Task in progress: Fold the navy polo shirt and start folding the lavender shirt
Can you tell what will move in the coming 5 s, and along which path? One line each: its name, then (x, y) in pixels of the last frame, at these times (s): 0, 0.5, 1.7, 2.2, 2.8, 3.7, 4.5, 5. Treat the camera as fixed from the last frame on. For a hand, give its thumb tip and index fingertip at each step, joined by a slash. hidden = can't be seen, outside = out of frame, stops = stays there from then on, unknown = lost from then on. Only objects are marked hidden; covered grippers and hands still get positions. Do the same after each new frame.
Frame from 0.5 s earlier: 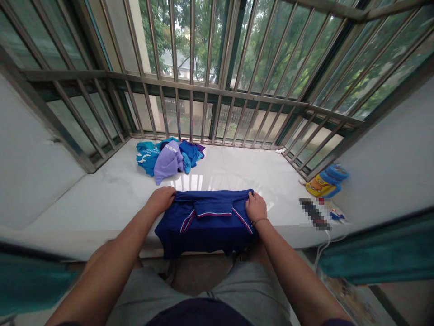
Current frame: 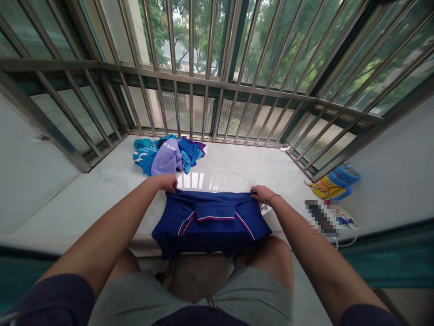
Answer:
navy polo shirt: (212, 222) (215, 210) (212, 211) (216, 207) (218, 206) (218, 206) (218, 206) (219, 246)
left hand: (173, 192)/(174, 190) (175, 176)/(176, 175) (194, 188)/(192, 177) (192, 183)/(192, 174) (192, 183)/(192, 174) (188, 181)/(188, 180) (167, 240)/(165, 243) (148, 292)/(148, 302)
right hand: (252, 194)/(251, 192) (265, 179)/(264, 176) (238, 190)/(240, 182) (242, 187)/(242, 179) (268, 205)/(268, 197) (268, 233)/(264, 215) (268, 238)/(269, 241) (303, 284)/(301, 286)

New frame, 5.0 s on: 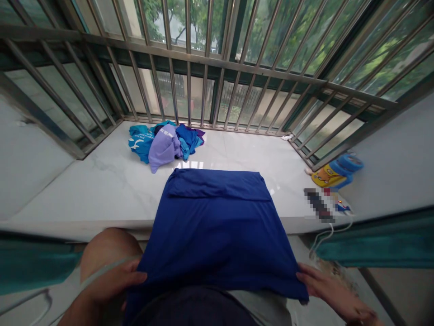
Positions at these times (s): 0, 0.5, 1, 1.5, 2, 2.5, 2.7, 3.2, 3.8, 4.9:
navy polo shirt: (217, 231) (219, 194) (218, 183) (220, 189) (212, 193) (214, 194) (214, 195) (214, 194) (209, 209) (235, 197)
right hand: (297, 265)/(294, 267) (293, 188)/(282, 187) (248, 187)/(250, 178) (257, 187)/(256, 184) (254, 208)/(253, 204) (251, 192)/(252, 182) (258, 195)/(256, 194) (252, 191)/(254, 185) (276, 207)/(275, 209) (283, 190)/(286, 192)

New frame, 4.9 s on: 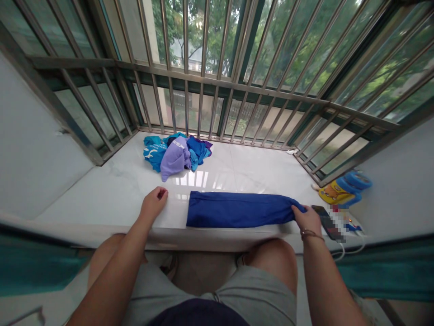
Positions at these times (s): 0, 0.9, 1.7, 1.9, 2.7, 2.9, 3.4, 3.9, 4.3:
navy polo shirt: (241, 209) (235, 210) (235, 206) (247, 196) (276, 183) stops
lavender T-shirt: (175, 157) (175, 157) (175, 157) (175, 157) (176, 157) (177, 157) (202, 195) (201, 205) (213, 221)
left hand: (167, 193)/(166, 194) (167, 193)/(166, 194) (167, 194)/(166, 195) (167, 194)/(166, 195) (169, 182)/(161, 177) (175, 174)/(167, 172) (217, 232)/(214, 236) (184, 202)/(174, 196) (210, 232)/(209, 231)
right hand: (290, 205)/(293, 207) (222, 221)/(215, 212) (216, 224)/(207, 214) (236, 210)/(226, 204) (248, 207)/(251, 199) (248, 207)/(251, 199) (247, 205)/(251, 199) (216, 241)/(214, 231) (209, 262)/(216, 235)

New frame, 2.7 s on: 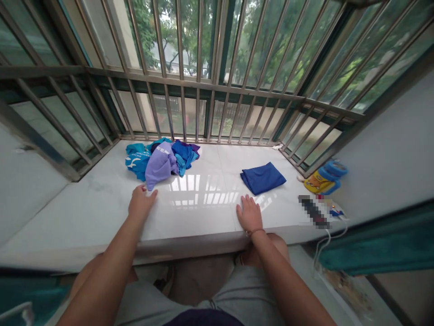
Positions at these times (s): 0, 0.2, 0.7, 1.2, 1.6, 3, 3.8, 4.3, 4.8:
lavender T-shirt: (160, 164) (161, 163) (189, 200) (190, 210) (201, 226) (177, 267) (185, 258) (202, 297) outside
left hand: (156, 190)/(147, 186) (162, 181)/(154, 179) (209, 236)/(206, 240) (173, 209)/(163, 204) (200, 237)/(200, 236) unknown
right hand: (239, 206)/(242, 198) (239, 206)/(242, 197) (238, 204)/(242, 197) (209, 245)/(207, 235) (202, 268)/(208, 239) (229, 283)/(227, 280) (252, 243)/(247, 235) unknown

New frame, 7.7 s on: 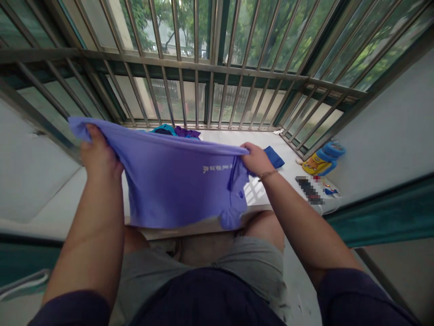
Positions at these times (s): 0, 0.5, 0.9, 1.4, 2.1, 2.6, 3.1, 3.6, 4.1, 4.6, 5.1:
lavender T-shirt: (180, 179) (192, 172) (200, 193) (195, 200) (203, 198) (194, 197) (195, 201) (193, 197) (196, 197) (186, 194) (187, 197)
left hand: (89, 126)/(102, 133) (124, 182)/(119, 190) (170, 198)/(166, 191) (174, 193)/(174, 183) (182, 208)/(176, 210) (185, 187)/(181, 178) (181, 196)/(178, 188) (196, 179)/(191, 170) (194, 179)/(189, 172) (192, 179)/(190, 175) (190, 179)/(191, 177)
right hand: (242, 154)/(239, 155) (268, 198)/(258, 186) (236, 214)/(233, 200) (225, 206)/(225, 194) (201, 185)/(205, 173) (209, 186)/(207, 177) (217, 182)/(219, 173) (231, 183)/(233, 174) (258, 186)/(258, 185) (193, 216)/(187, 212) (224, 189)/(224, 194)

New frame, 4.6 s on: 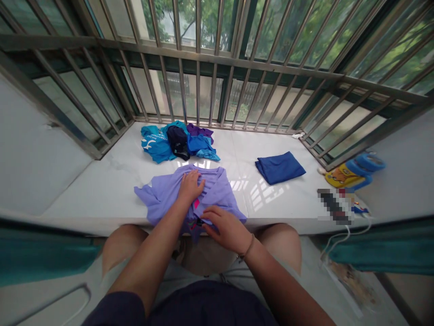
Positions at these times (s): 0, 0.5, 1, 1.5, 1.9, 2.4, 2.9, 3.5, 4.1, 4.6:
right hand: (204, 225)/(198, 219) (238, 196)/(237, 200) (238, 197)/(236, 201) (236, 199)/(235, 203) stops

